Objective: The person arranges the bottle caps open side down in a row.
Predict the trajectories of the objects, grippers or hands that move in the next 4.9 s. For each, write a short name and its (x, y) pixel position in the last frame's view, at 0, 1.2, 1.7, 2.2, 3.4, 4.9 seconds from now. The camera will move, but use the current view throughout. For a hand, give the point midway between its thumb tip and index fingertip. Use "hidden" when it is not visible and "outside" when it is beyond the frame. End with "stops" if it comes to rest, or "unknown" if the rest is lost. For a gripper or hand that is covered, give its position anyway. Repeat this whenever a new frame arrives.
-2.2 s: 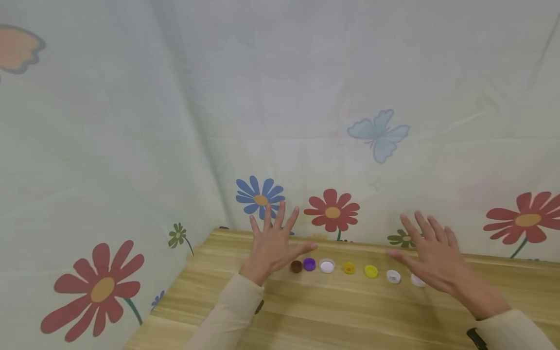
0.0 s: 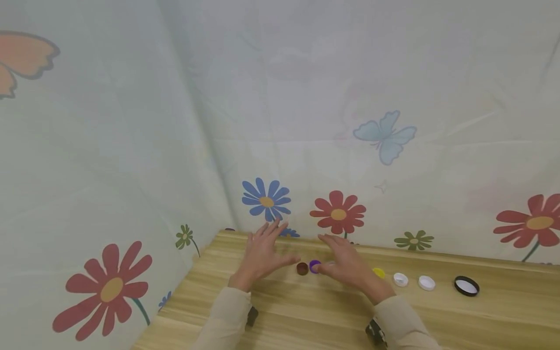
left hand: (288, 238) (291, 259) (293, 266) (293, 267) (291, 259) (289, 269)
right hand: (310, 248) (298, 261) (298, 265) (295, 267) (291, 260) (290, 271)

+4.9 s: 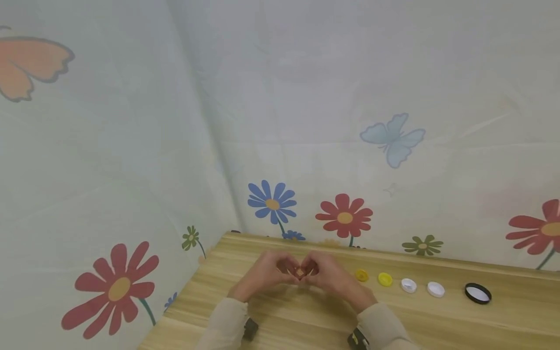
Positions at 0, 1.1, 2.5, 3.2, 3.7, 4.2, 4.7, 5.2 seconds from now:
brown bottle cap: (300, 273) (298, 288) stops
purple bottle cap: hidden hidden (320, 272) (315, 265) (318, 262) (316, 262) (316, 269) (317, 276)
left hand: (294, 272) (290, 288) (309, 266) (309, 263) (312, 262) (311, 260) (310, 268) (310, 276)
right hand: (295, 274) (294, 285) (315, 271) (311, 264) (313, 262) (313, 258) (312, 266) (313, 274)

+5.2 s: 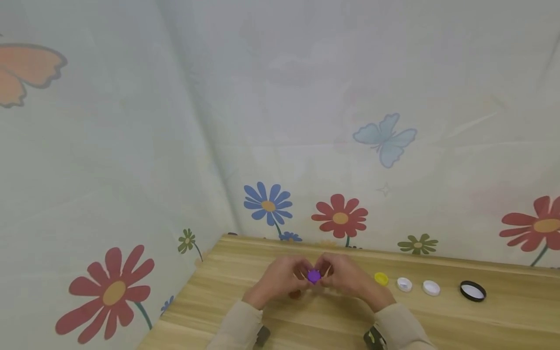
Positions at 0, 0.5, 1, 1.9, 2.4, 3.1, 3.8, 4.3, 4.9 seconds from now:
purple bottle cap: (313, 276) (314, 287) (313, 292) stops
white bottle cap: hidden hidden hidden hidden (336, 276) (336, 276) (336, 275) (331, 267) (329, 262)
left hand: (306, 277) (306, 288) (305, 291) (311, 276) (320, 264) (324, 268) (324, 271) (320, 266) (320, 261)
right hand: (310, 275) (310, 287) (310, 290) (311, 277) (326, 261) (329, 269) (330, 272) (327, 265) (326, 261)

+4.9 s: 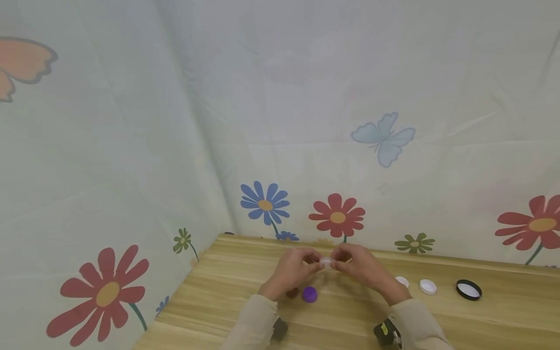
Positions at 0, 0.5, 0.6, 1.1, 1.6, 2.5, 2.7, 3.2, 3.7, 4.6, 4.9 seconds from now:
white bottle cap: (326, 262) (329, 262) (329, 263) (329, 264) (331, 267) (333, 273) (333, 276) (333, 287) (331, 290) (333, 294) (333, 296)
left hand: (317, 260) (319, 259) (320, 261) (321, 263) (323, 267) (324, 273) (325, 277) (324, 286) (323, 289) (324, 292) (327, 283)
right hand: (324, 261) (326, 258) (326, 258) (325, 264) (326, 269) (329, 273) (329, 277) (330, 287) (328, 289) (329, 294) (332, 288)

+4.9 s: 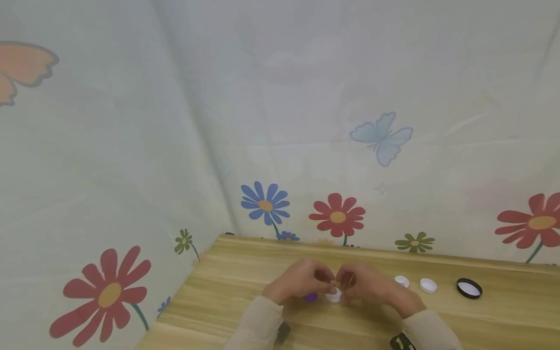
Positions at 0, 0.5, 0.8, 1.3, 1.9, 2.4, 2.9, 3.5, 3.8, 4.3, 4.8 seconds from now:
left hand: (328, 283) (339, 263) (341, 264) (344, 271) (343, 273) (341, 271) (340, 266) (342, 267) (343, 264) (343, 267) (344, 272)
right hand: (333, 287) (346, 264) (348, 266) (350, 273) (349, 274) (348, 273) (346, 268) (345, 268) (346, 266) (346, 265) (347, 272)

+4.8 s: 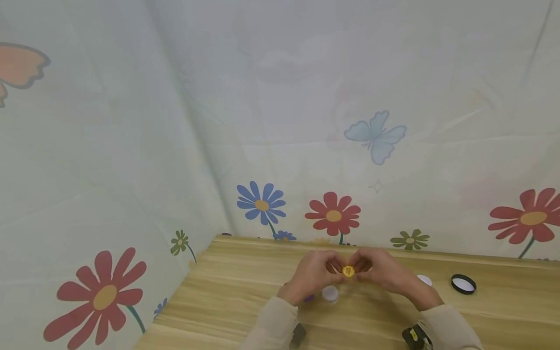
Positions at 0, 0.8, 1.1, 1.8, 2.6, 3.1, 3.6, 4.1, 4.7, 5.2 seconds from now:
orange-yellow bottle cap: (348, 271) (348, 286) (349, 290) (349, 293) stops
left hand: (340, 270) (340, 285) (340, 289) (341, 291) (341, 293) (342, 289) (351, 270) (360, 266) (361, 271) (363, 272)
right hand: (343, 271) (344, 286) (345, 289) (346, 292) (348, 294) (348, 288) (357, 263) (365, 262) (368, 270) (366, 272)

